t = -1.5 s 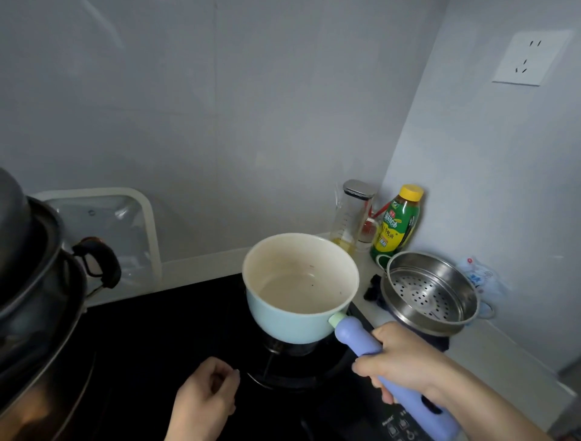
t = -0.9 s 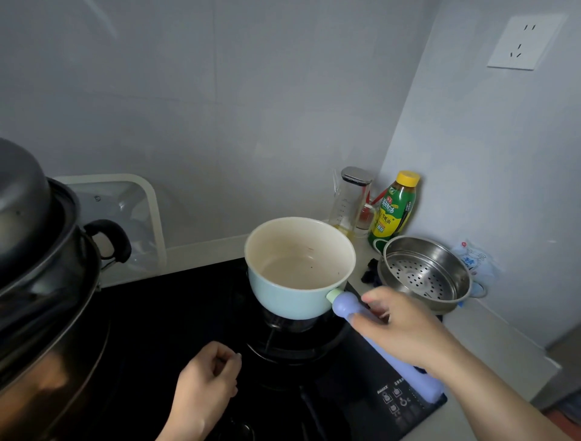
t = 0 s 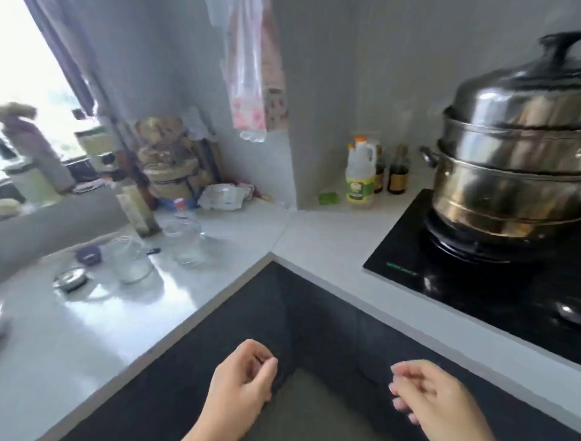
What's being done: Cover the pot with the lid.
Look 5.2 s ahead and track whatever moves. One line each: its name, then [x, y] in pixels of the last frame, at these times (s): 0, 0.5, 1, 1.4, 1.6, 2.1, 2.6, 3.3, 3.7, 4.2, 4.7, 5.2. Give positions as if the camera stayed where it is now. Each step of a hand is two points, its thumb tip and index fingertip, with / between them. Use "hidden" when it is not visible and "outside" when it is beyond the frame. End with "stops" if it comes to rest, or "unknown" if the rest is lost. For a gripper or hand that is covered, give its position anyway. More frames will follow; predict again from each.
glass pot lid with purple knob: [87, 251] [87, 251] [87, 251] [87, 251] [88, 247] [57, 235] [68, 243] [100, 294] [270, 289] outside outside outside
left hand: [273, 364]/[272, 374] [14, 398]/[2, 401] outside [48, 261]/[47, 261] [71, 249]/[72, 258] [40, 238]/[16, 231] [7, 261]/outside [38, 300]/[34, 263] [229, 298]/[248, 262] outside outside outside
right hand: [389, 385]/[386, 385] [117, 342]/[111, 342] [61, 325]/[54, 325] [97, 233]/[95, 233] [108, 229]/[111, 230] [98, 215]/[104, 218] [23, 247]/[57, 240] [112, 284]/[115, 273] [282, 285]/[292, 271] outside outside outside

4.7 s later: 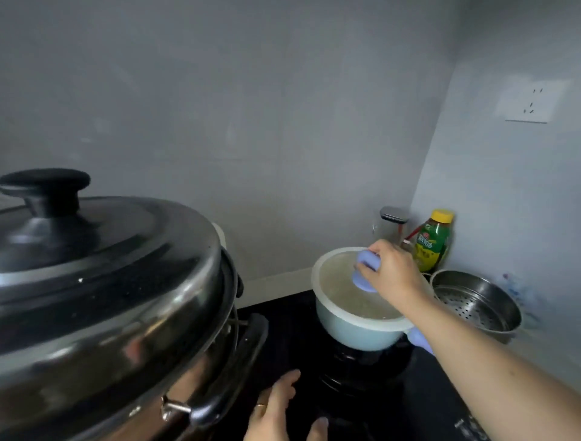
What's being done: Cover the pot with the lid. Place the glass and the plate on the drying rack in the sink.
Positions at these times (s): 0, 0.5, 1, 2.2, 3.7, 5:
glass pot lid with purple knob: [365, 284] [360, 284] [381, 299] hidden hidden hidden
left hand: [333, 411]/[300, 354] [310, 397]/[290, 352] outside unknown
right hand: [360, 261]/[370, 254] [354, 264]/[366, 259] outside/[313, 433] unknown

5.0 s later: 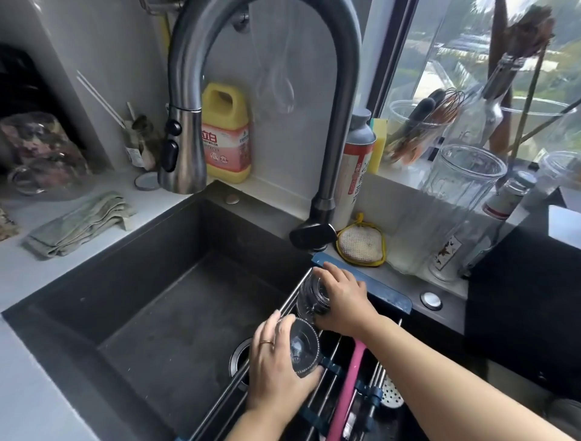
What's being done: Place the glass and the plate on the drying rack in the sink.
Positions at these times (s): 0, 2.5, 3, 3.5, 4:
left hand: [324, 366]/[293, 310] outside outside outside outside/[273, 423]
right hand: [311, 318]/[313, 264] outside outside outside outside

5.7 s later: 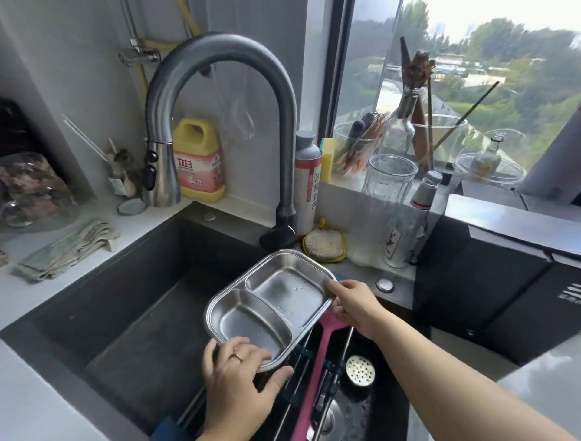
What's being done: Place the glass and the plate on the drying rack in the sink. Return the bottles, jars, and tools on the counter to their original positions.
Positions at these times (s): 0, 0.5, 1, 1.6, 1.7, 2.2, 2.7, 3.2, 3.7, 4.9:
divided stainless steel plate: [272, 307] [298, 301] stops
small round gold-rimmed lid: outside outside outside outside outside outside [500, 182] [496, 185] stops
black bottle opener: outside outside outside outside outside outside [537, 201] [549, 205] stops
right hand: [323, 280]/[323, 294] [522, 440]/[517, 430] outside outside outside outside [569, 200]/[571, 205] outside unknown

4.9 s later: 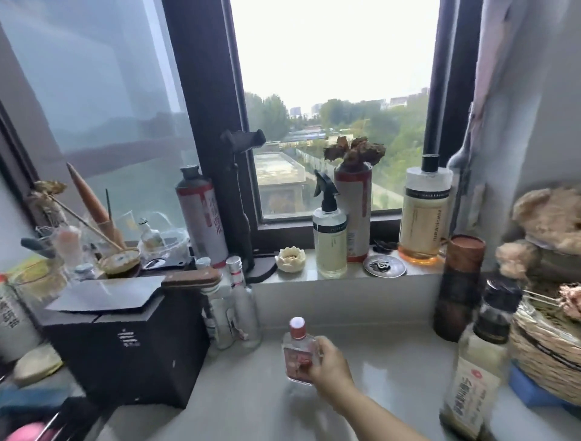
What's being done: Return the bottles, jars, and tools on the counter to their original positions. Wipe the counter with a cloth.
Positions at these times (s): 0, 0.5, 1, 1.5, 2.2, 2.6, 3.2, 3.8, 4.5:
tall oil bottle with black cap: [479, 366] [479, 366] [479, 366] outside hidden hidden hidden hidden hidden

